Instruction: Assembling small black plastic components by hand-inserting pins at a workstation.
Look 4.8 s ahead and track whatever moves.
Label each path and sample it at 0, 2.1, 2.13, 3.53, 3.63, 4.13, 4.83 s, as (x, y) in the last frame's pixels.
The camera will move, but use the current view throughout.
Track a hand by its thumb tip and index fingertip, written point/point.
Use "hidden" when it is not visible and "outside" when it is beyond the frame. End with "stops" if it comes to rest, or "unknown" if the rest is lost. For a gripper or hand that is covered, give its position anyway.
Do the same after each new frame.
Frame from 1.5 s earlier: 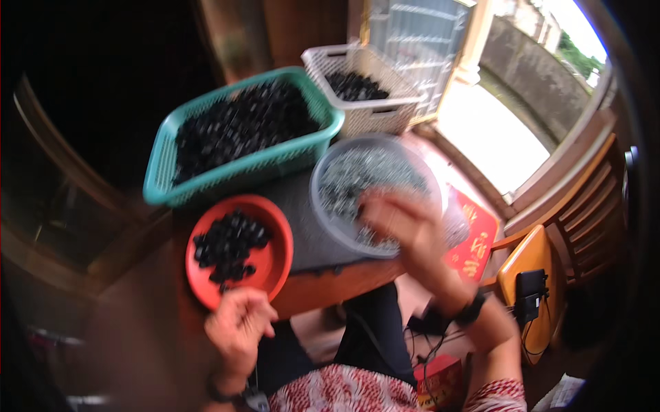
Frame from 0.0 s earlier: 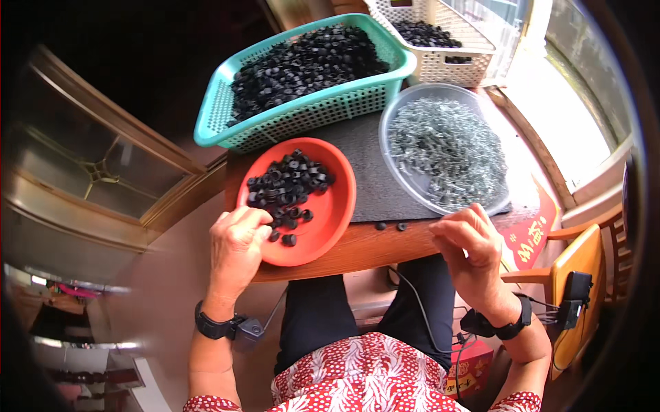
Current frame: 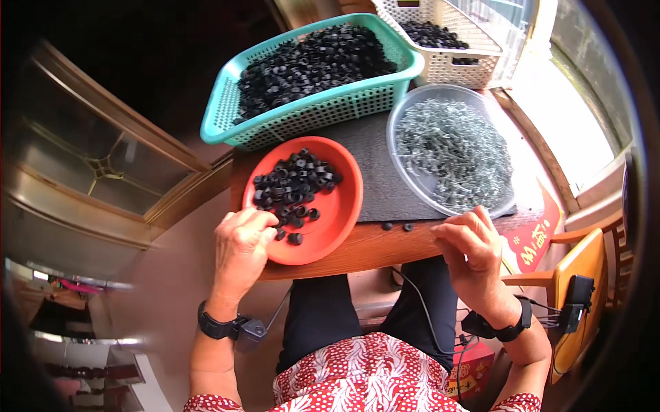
small silver metal pin: hidden hidden hidden hidden hidden (395, 236) (373, 290)
left hand: (277, 233)/(277, 224) (355, 282)/(355, 268) (356, 283)/(357, 269) (362, 288)/(363, 281) (364, 286)/(365, 279) (357, 284)/(364, 272) (357, 297)/(360, 283)
right hand: (445, 238)/(443, 230) (368, 279)/(372, 276) (368, 280)/(375, 276) (420, 185)/(424, 185) (427, 193)/(431, 189) (413, 247)/(406, 229) (379, 297)/(383, 288)

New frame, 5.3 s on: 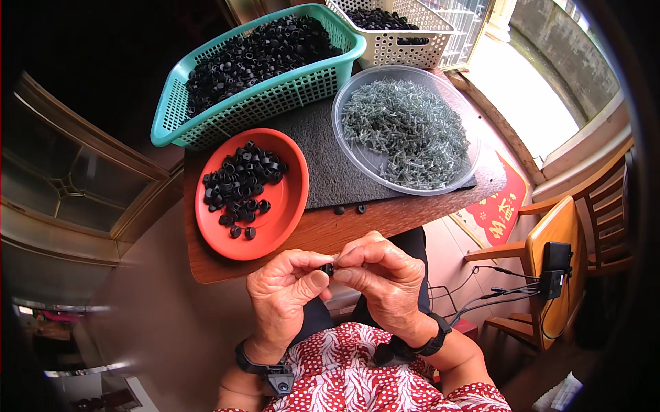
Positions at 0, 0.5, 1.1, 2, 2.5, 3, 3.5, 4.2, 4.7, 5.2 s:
small black plastic cap: (327, 270) (325, 272) (320, 273) (260, 271) (232, 269) (264, 266) (289, 267) (297, 268) (303, 269) (308, 270)
small black plastic cap: (250, 234) (250, 234) (250, 234) (250, 234) (254, 236) (284, 268) (303, 271) (315, 272) (327, 266) (330, 266)
small silver metal pin: (335, 267) hidden hidden hidden (238, 266) (273, 264) (297, 266) (304, 267) (312, 266) (318, 270)
right hand: (337, 277)/(344, 265) (335, 277)/(339, 264) (334, 277)/(338, 268) (271, 238)/(264, 227) (263, 240)/(261, 226) (287, 280)/(289, 255) (301, 285)/(309, 266) (318, 283)/(318, 259) (336, 278)/(335, 251) (342, 271)/(332, 248)

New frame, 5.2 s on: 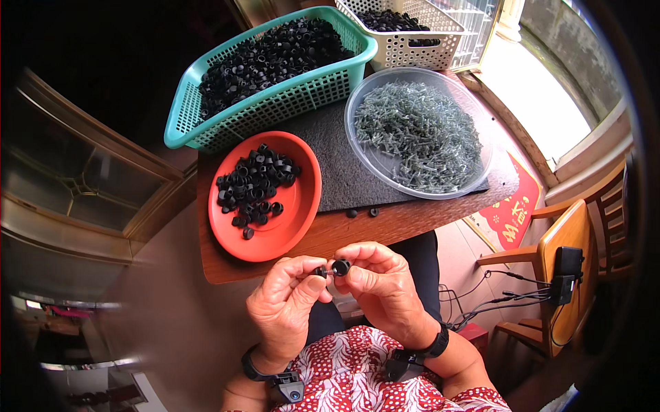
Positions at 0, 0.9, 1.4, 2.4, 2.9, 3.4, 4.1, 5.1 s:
small black plastic cap: (319, 272) (330, 271) (332, 271) (337, 277) (337, 276) (342, 275) (345, 275) (347, 277)
small black plastic cap: (340, 268) (341, 269) (340, 271) (343, 276) (343, 276) (346, 276) stops
left hand: (323, 276)/(318, 261) (331, 280)/(322, 267) (331, 282)/(326, 267) (336, 282)/(334, 270) (336, 282)/(328, 275) (339, 284)/(337, 277) stops
right hand: (352, 273)/(343, 250) (352, 277)/(347, 252) (346, 280)/(346, 257) (348, 285)/(351, 264) (346, 286)/(349, 268) (346, 286)/(351, 269) (346, 286)/(354, 272) (349, 286)/(358, 272)

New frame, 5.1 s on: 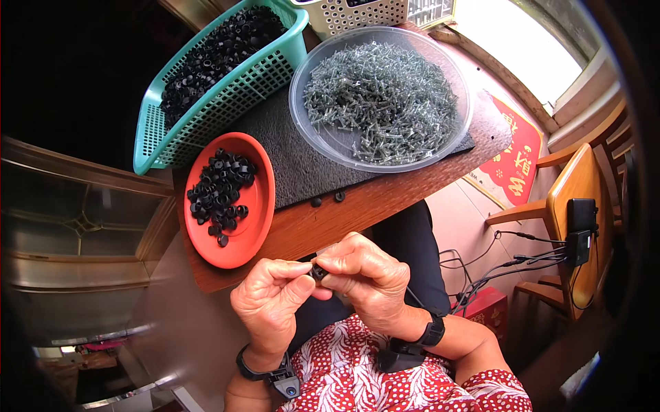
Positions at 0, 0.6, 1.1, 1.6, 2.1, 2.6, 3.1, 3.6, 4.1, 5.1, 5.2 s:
small black plastic cap: (315, 272) (318, 281) (320, 283) (323, 281) (322, 283) (324, 279) (326, 275) (344, 212) hidden hidden hidden
small black plastic cap: (320, 272) (323, 278) (325, 281) (328, 278) (327, 281) (329, 278) (332, 273) (347, 209) hidden hidden hidden
small black plastic cap: (223, 240) (223, 240) (223, 240) (223, 240) (223, 240) (223, 240) (223, 240) (223, 240) (223, 240) (267, 330) (269, 335)
left hand: (311, 277)/(303, 270) (315, 284)/(302, 273) (320, 287)/(304, 279) (325, 281)/(306, 270) (321, 290)/(305, 275) (323, 286)/(309, 271) (326, 284)/(308, 269) (283, 278)/(275, 257) (218, 272)/(209, 265) (266, 339)/(265, 328) (265, 345)/(267, 332)
right hand: (321, 280)/(325, 266) (325, 285)/(326, 271) (326, 294)/(329, 276) (330, 288)/(331, 271) (329, 289)/(331, 275) (329, 291)/(331, 273) (335, 281)/(331, 264) (354, 214)/(348, 192) outside (354, 329)/(345, 327) (345, 336)/(335, 332)

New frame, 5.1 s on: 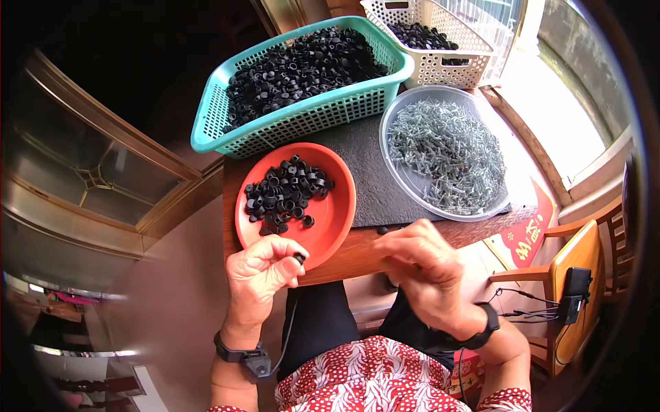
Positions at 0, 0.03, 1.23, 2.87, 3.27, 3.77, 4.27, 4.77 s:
small black plastic cap: (299, 259) (301, 262) hidden (365, 280) (368, 282) (370, 289) (371, 285) (364, 284)
small silver metal pin: hidden hidden hidden hidden (382, 282) (382, 291) (380, 285) (343, 287)
left hand: (303, 259)/(299, 254) (303, 260)/(302, 257) (369, 281)/(361, 269) (363, 281)/(363, 272) (365, 283)/(371, 273) (374, 292)/(371, 281) (372, 288)/(374, 278) (363, 286)/(364, 279)
right hand: (390, 259)/(390, 244) (380, 266)/(379, 249) (379, 292)/(376, 268) (436, 198)/(439, 195) (393, 287)/(396, 279) (391, 294)/(396, 293) (385, 292)/(391, 287) (372, 289)/(383, 289)

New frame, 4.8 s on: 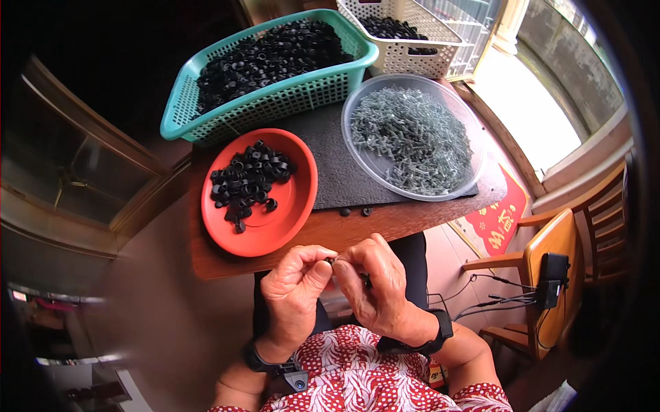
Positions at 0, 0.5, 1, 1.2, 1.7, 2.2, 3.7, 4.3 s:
small black plastic cap: (330, 262) (298, 267) (234, 266) (231, 264) (231, 257) (274, 265) (320, 265) (320, 265)
small black plastic cap: (240, 228) (240, 228) (240, 228) (244, 235) (255, 258) (299, 263) (329, 261) (327, 263)
small silver metal pin: (307, 263) (272, 264) (240, 264) (236, 262) (239, 255) (284, 265) hidden hidden
left hand: (327, 262)/(329, 255) (295, 269)/(299, 259) (227, 268)/(235, 260) (224, 265)/(232, 259) (226, 260)/(232, 250) (273, 273)/(273, 256) (321, 269)/(312, 261) (324, 271)/(314, 259)
right hand: (337, 265)/(348, 264) (311, 267)/(314, 264) (259, 233)/(253, 222) (259, 251)/(251, 220) (269, 269)/(266, 251) (303, 275)/(304, 250) (338, 270)/(336, 246) (331, 274)/(332, 255)

